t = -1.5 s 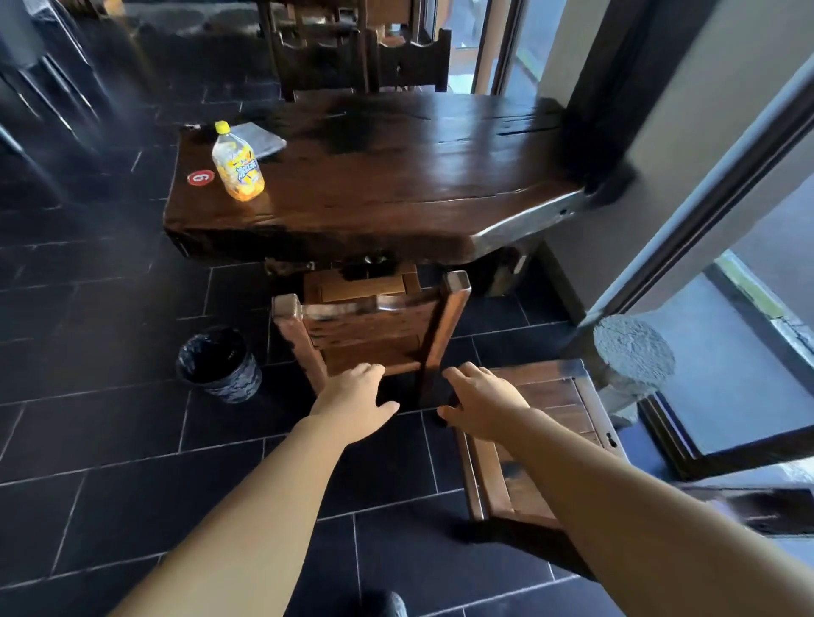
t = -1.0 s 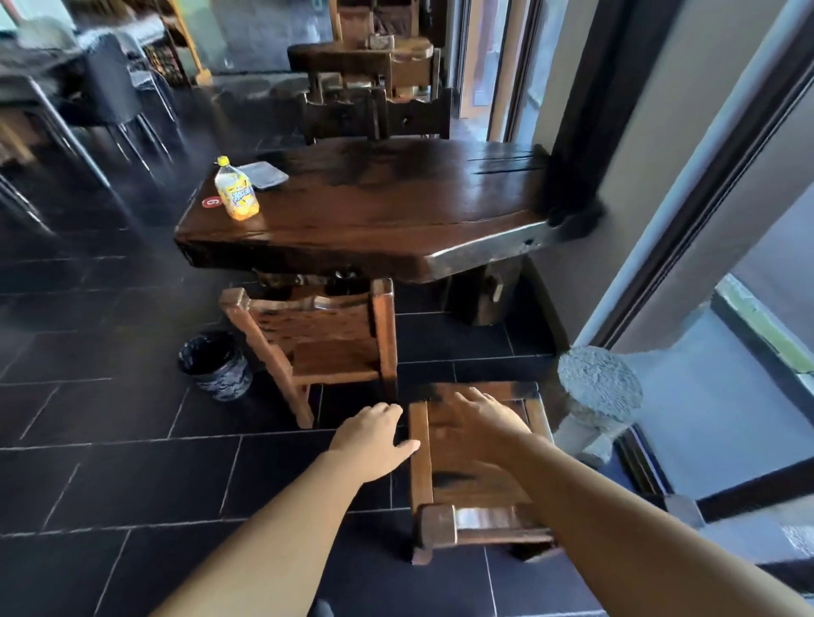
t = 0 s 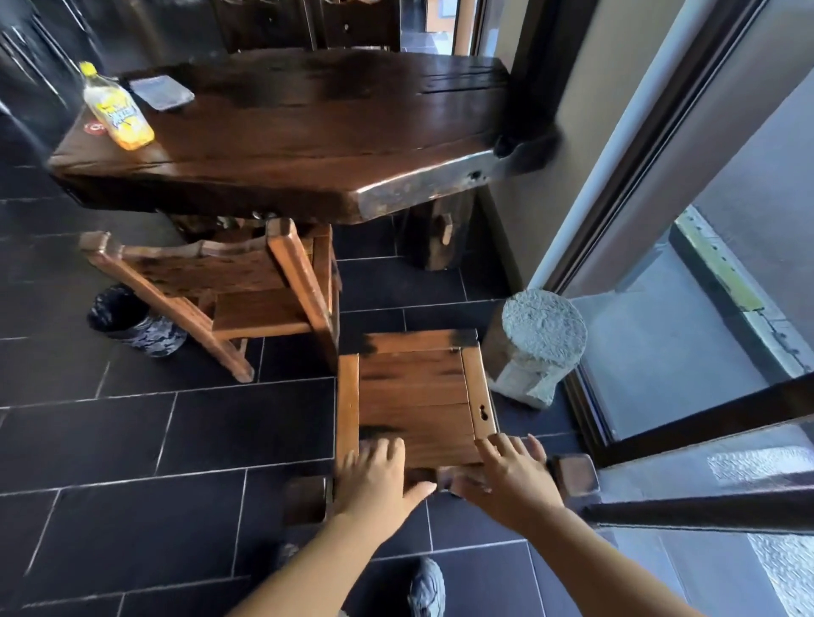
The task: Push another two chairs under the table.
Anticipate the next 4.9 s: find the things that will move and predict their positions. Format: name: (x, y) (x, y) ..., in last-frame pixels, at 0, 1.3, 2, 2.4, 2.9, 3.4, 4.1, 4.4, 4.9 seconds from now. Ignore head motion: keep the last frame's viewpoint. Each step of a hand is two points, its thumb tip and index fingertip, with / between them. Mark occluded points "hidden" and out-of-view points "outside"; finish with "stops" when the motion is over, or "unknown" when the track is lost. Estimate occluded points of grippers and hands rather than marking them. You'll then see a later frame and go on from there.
wooden chair: (420, 426) (411, 368) (397, 296) (393, 258) (391, 226) (387, 218) (366, 198) stops
left hand: (430, 478)/(397, 442) (418, 396)/(379, 393) (398, 310)/(366, 310) (393, 266)/(365, 266) (392, 232)/(365, 235) (391, 231)/(363, 235) (356, 205)/(346, 192) (292, 196)/(277, 184) (149, 233)/(126, 235)
right hand: (453, 485)/(479, 458) (435, 399)/(469, 391) (414, 314)/(445, 312) (408, 265)/(437, 270) (406, 232)/(432, 237) (403, 229)/(428, 233) (391, 214)/(398, 201) (344, 194)/(346, 183) (196, 207)/(199, 202)

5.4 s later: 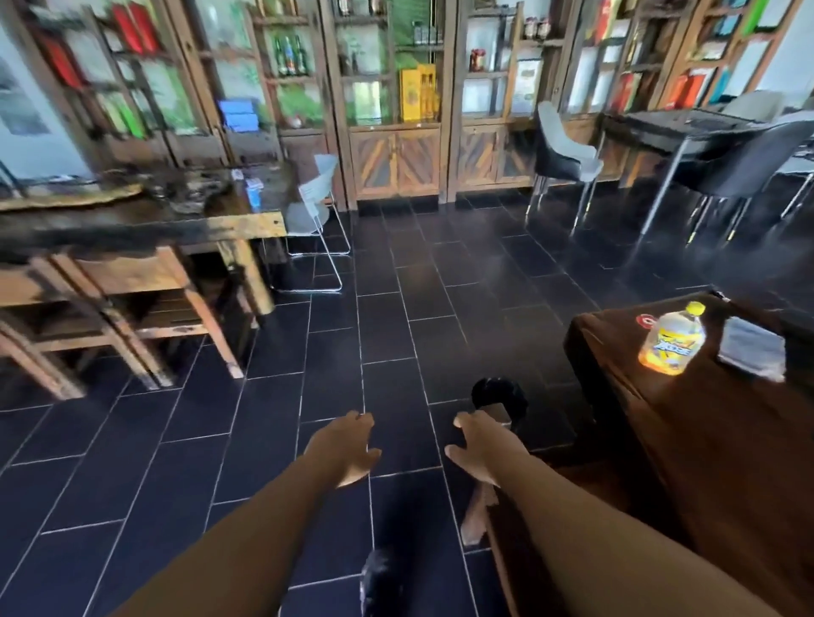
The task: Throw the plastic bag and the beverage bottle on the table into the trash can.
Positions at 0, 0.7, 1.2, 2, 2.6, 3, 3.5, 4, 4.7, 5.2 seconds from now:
clear plastic bag: (753, 347) (753, 347) (753, 347) (753, 347) (753, 347) (753, 347) (753, 347) (746, 353) (728, 340) (702, 311)
left hand: (381, 447)/(372, 421) (400, 267)/(398, 260) (447, 209)/(446, 204) (575, 183)/(581, 182) (659, 212)/(672, 216) (705, 253)/(722, 262) (744, 303)/(763, 318) (778, 343)/(794, 358) (756, 333)/(761, 330) (732, 303)/(734, 304)
right hand: (447, 445)/(458, 421) (441, 271)/(451, 267) (476, 217)/(485, 216) (592, 201)/(605, 206) (657, 235)/(669, 247) (698, 273)/(703, 289) (713, 308)/(711, 329) (730, 328)/(718, 345) (721, 327)/(706, 341) (695, 301)/(692, 303)

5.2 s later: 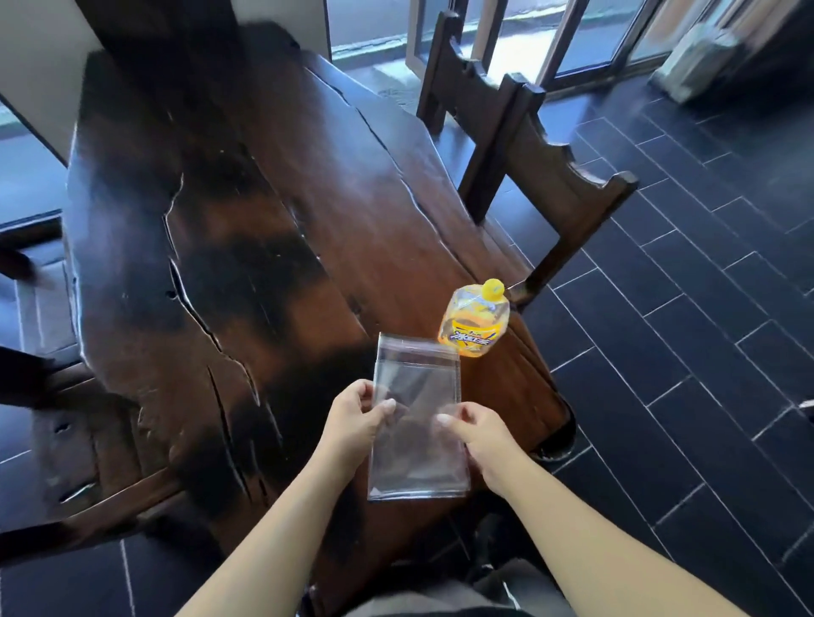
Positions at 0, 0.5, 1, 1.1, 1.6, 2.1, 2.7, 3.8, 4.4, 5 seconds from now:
clear plastic bag: (417, 417) (567, 412) (625, 431) (608, 436) (535, 458) (523, 454) (551, 449) (547, 454) stops
left hand: (390, 405)/(388, 404) (560, 414)/(556, 417) (627, 418)/(632, 420) (606, 425)/(613, 428) (533, 442)/(535, 440) (526, 437)/(515, 431) (569, 429)/(560, 424) (626, 419)/(599, 399) (473, 366)/(448, 343) (474, 328)/(461, 298)
right hand: (437, 419)/(437, 420) (614, 415)/(619, 415) (669, 426)/(675, 428) (649, 431)/(653, 434) (568, 452)/(576, 452) (557, 449)/(560, 450) (594, 443)/(594, 441) (653, 402)/(646, 378) (520, 349)/(522, 317) (493, 322)/(500, 294)

